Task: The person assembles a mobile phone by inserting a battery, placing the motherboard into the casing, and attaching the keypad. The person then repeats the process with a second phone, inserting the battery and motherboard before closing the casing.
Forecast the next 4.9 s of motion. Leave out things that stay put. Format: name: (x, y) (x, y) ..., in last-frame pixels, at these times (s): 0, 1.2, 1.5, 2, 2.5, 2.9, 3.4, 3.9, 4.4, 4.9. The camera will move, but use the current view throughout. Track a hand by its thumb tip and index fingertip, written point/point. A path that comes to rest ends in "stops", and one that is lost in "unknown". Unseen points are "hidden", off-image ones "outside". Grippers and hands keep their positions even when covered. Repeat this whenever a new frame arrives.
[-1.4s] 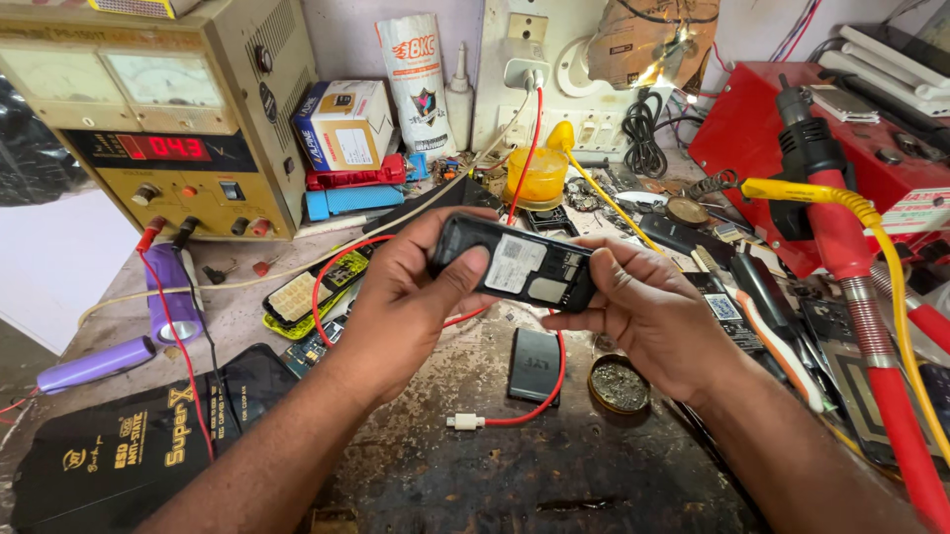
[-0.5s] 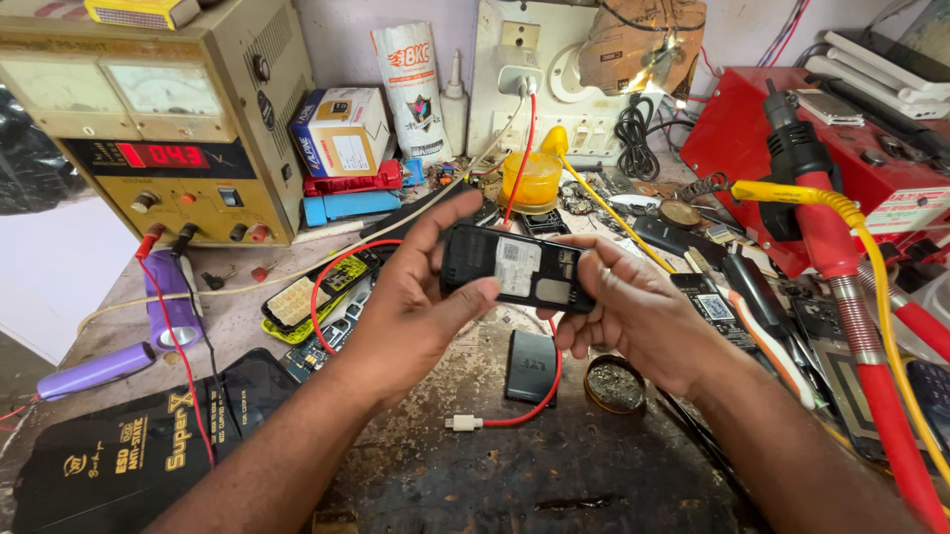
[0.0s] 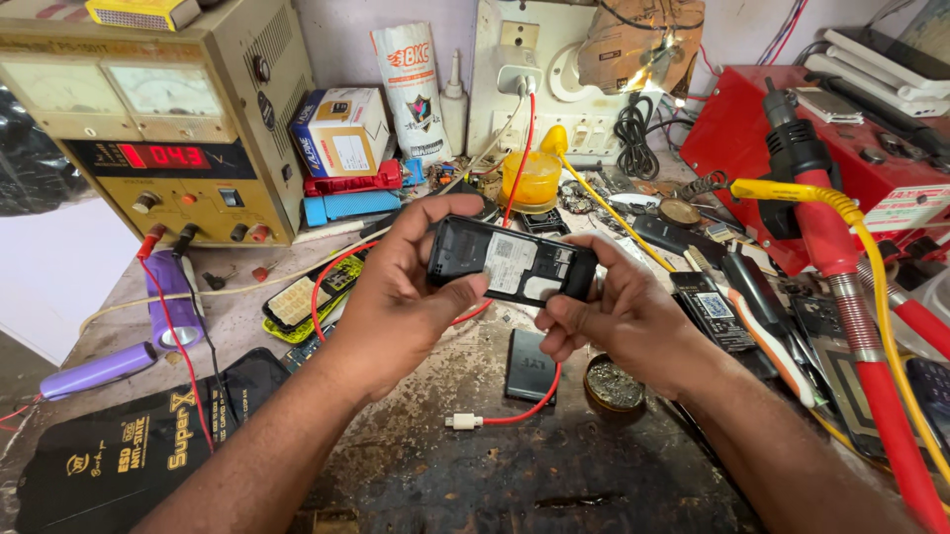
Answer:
black keypad phone: (512, 263) (525, 287) (526, 278) (525, 288) (534, 314) (477, 262) (484, 257) (514, 278) (521, 288) (498, 269)
black phone battery with QR label: (712, 310) (712, 310) (712, 310) (712, 310) (712, 310) (719, 329) (703, 209) (560, 267) (523, 295) (503, 280)
left hand: (482, 286)/(477, 209) (528, 309)/(529, 270) (523, 295)/(524, 256) (505, 291)/(516, 267) (507, 330)/(513, 314) (467, 271)/(464, 253) (451, 245)/(490, 241) (476, 261)/(518, 245) (481, 273)/(523, 253) (483, 267)/(501, 234)
right hand: (558, 303)/(555, 254) (544, 296)/(545, 262) (568, 261)/(562, 242) (574, 271)/(562, 245) (569, 300)/(563, 259) (718, 357)/(679, 274) (754, 196)/(700, 177) (574, 278)/(582, 222) (531, 307)/(539, 241) (511, 320)/(503, 273)

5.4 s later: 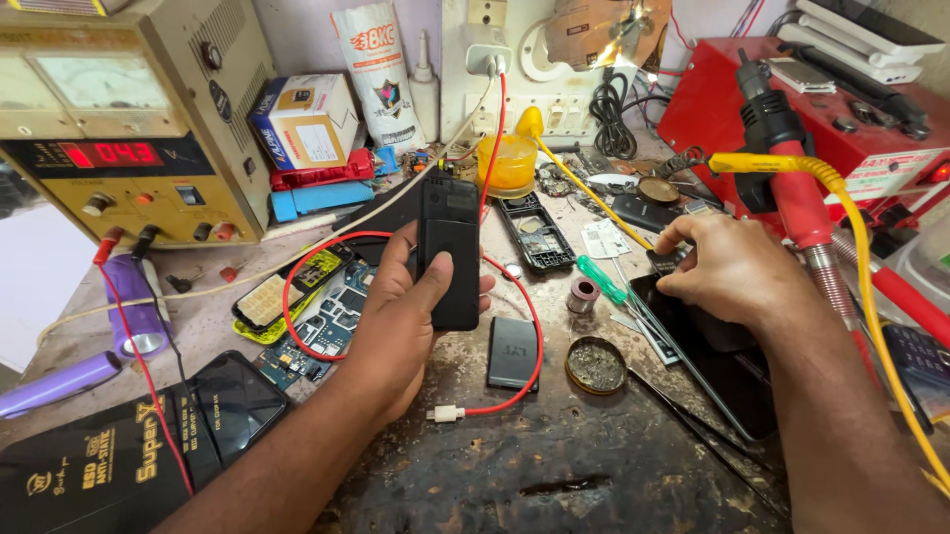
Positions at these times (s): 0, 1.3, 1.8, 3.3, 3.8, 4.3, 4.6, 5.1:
black keypad phone: (448, 252) (489, 272) (509, 283) (541, 226) (665, 202) (640, 214) (621, 224) (621, 224)
black phone back cover: (710, 314) (500, 272) (516, 286) hidden hidden hidden hidden hidden
black phone front housing: (533, 233) (533, 233) (533, 233) (533, 233) (533, 233) (533, 233) (514, 216) (528, 232)
left hand: (445, 256)/(448, 225) (510, 321)/(505, 263) (531, 339)/(529, 331) (484, 278)/(499, 253) (477, 272)/(485, 268) (442, 256)/(453, 254) (433, 252)/(448, 249) (340, 195)/(344, 198)
right hand: (663, 286)/(667, 252) (548, 256)/(542, 202) (577, 246)/(539, 248) (531, 255)/(526, 222) (658, 205)/(683, 179) (555, 236)/(581, 226) (523, 254)/(554, 224) (545, 262)/(572, 232)

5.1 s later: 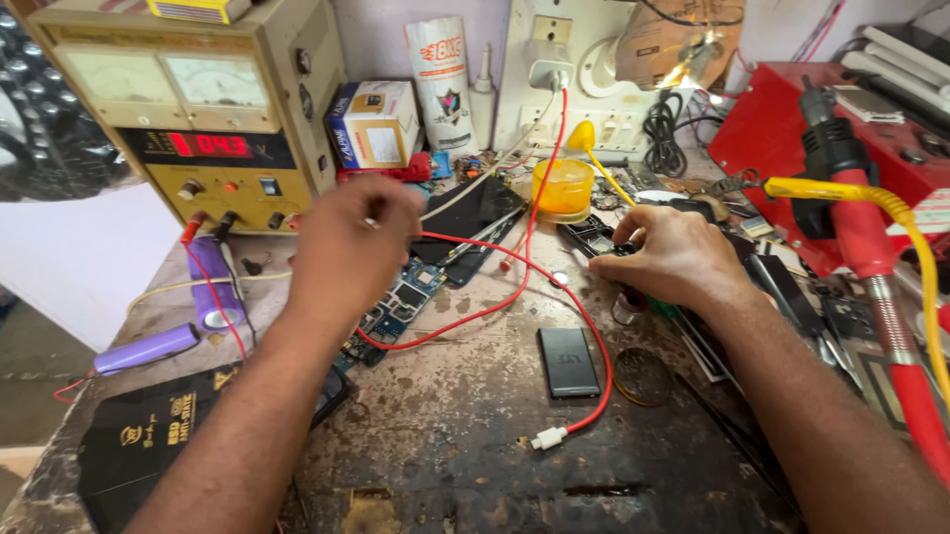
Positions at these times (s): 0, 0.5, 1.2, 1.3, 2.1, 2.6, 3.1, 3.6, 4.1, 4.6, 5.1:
blue phone motherboard: (401, 300) (415, 280) (466, 282) (450, 255) (476, 250) (488, 242) (500, 230) (525, 233) stops
black phone front housing: (592, 242) (597, 245) (624, 285) (605, 312) (564, 350) stops
small white SIM card: hidden hidden hidden hidden (530, 340) (534, 305) (538, 268) (528, 276) (527, 272) hidden hidden
red charging cable: (497, 248) (497, 248) (525, 265) (523, 263) (476, 372) stops
left hand: (414, 194)/(415, 197) (429, 324)/(384, 288) (484, 286)/(427, 272) (470, 249)/(415, 253) (502, 244)/(466, 231) (473, 266)/(468, 222) (499, 263)/(506, 223) (518, 289)/(523, 218) (527, 291)/(533, 230) (527, 276)/(530, 227) (514, 270)/(511, 239)
right hand: (594, 273)/(622, 246) (599, 280)/(626, 244) (664, 321)/(646, 279) (637, 347)/(617, 301) (596, 308)/(604, 258) (541, 358)/(519, 338) (551, 273)/(543, 256) (545, 278)/(541, 267) (540, 280)/(545, 275) (529, 281)/(530, 259) (514, 300)/(515, 256)

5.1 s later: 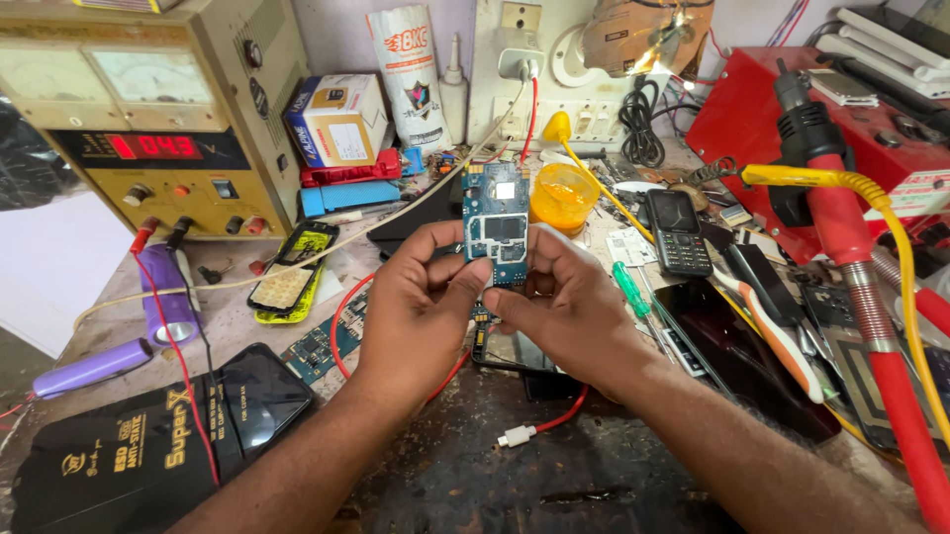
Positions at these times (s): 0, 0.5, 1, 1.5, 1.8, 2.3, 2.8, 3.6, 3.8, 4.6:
blue phone motherboard: (496, 234) (475, 228) (481, 230) (478, 238) (489, 248) (487, 252) (494, 258) (496, 267) (491, 274) (486, 257)
shield plate with white barcode label: (629, 248) (629, 248) (629, 248) (620, 238) (567, 224) (534, 251) (498, 254) (495, 267) (494, 277) (487, 255)
left hand: (487, 270)/(483, 237) (484, 271)/(475, 228) (483, 274)/(477, 230) (480, 269)/(478, 235) (488, 286)/(481, 228) (487, 285)/(488, 243) (493, 285)/(494, 229) (487, 273)/(496, 253) (486, 262)/(490, 268) (489, 276)/(486, 244)
right hand: (488, 300)/(488, 254) (656, 192)/(656, 159) (661, 259)/(666, 250) (616, 243)/(637, 233) (583, 239)/(581, 177) (543, 251)/(541, 209) (524, 257)/(531, 249) (522, 256)/(525, 246) (526, 264)/(521, 252) (512, 282)/(505, 266)

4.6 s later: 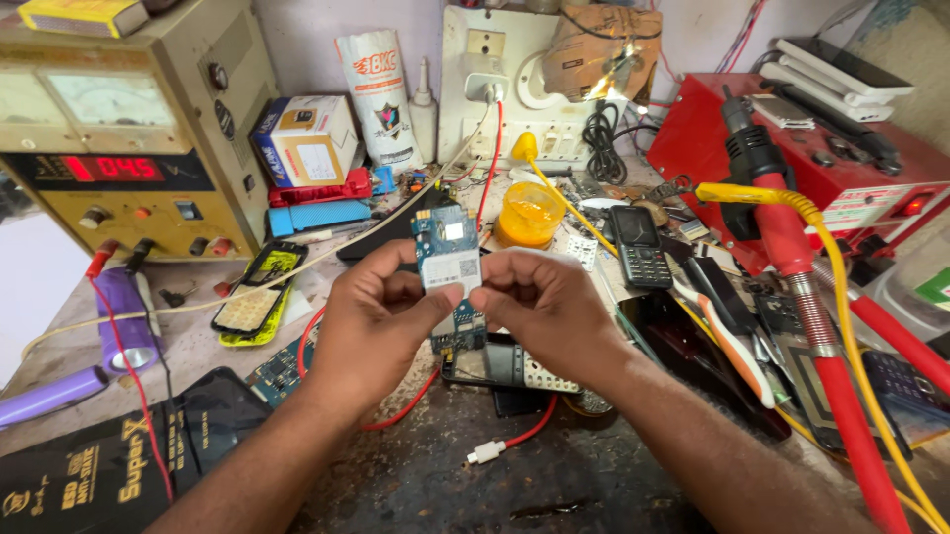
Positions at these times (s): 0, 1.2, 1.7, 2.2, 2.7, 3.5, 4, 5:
blue phone motherboard: (451, 276) (408, 268) (392, 253) (396, 264) (395, 263) (394, 259) (380, 240) (409, 274)
black phone front housing: (512, 365) (512, 365) (512, 365) (512, 365) (480, 356) (478, 264) (490, 257) (504, 317)
shield plate with white barcode label: (451, 274) (406, 260) (390, 255) (391, 270) hidden hidden (367, 253) (401, 281)
silver-backed phone display: hidden hidden hidden (501, 354) (480, 366) hidden hidden (530, 307)
left hand: (455, 294)/(451, 264) (417, 271)/(410, 222) (409, 274)/(382, 201) (412, 286)/(402, 245) (442, 398)/(447, 283) (429, 319)/(394, 221) (421, 298)/(372, 194) (441, 343)/(401, 222)
right hand: (478, 299)/(471, 284) (768, 122)/(805, 116) (807, 43)/(820, 21) (470, 344)/(458, 340) (486, 355)/(486, 352) (496, 355)/(509, 353) (510, 406)/(487, 396) (534, 285)/(522, 233)

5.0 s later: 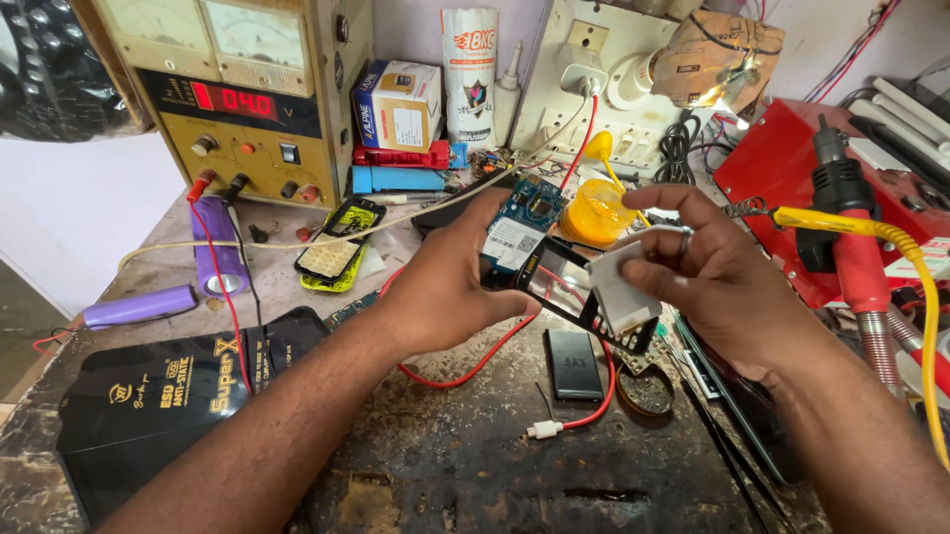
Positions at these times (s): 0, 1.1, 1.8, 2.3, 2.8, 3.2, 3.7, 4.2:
blue phone motherboard: (515, 237) (511, 239) (460, 207) (468, 204) (500, 225) (517, 235) stops
black phone front housing: (585, 297) (579, 315) (544, 255) (573, 247) (598, 272) (600, 281) (586, 291) (579, 293)
shield plate with white barcode label: (511, 242) (507, 249) (460, 212) (468, 207) (499, 230) (513, 244) stops
silver-backed phone display: (623, 289) (562, 297) (528, 248) (549, 236) (575, 263) (575, 276) (566, 292) (558, 296)
rubber phone keypad: hidden hidden (639, 324) (675, 309) hidden hidden hidden hidden
left hand: (535, 308)/(516, 187) (546, 305)/(524, 220) (510, 239)/(495, 214) (520, 230)/(500, 201) (546, 260)/(538, 225) (558, 281)/(555, 244) (561, 277)/(559, 241) (554, 281)/(549, 250)
right hand: (633, 268)/(628, 217) (575, 294)/(571, 280) (646, 324)/(657, 301) (689, 252)/(662, 252) (619, 281)/(624, 274) (617, 278)/(626, 282) (606, 286)/(615, 281) (589, 285)/(611, 286)

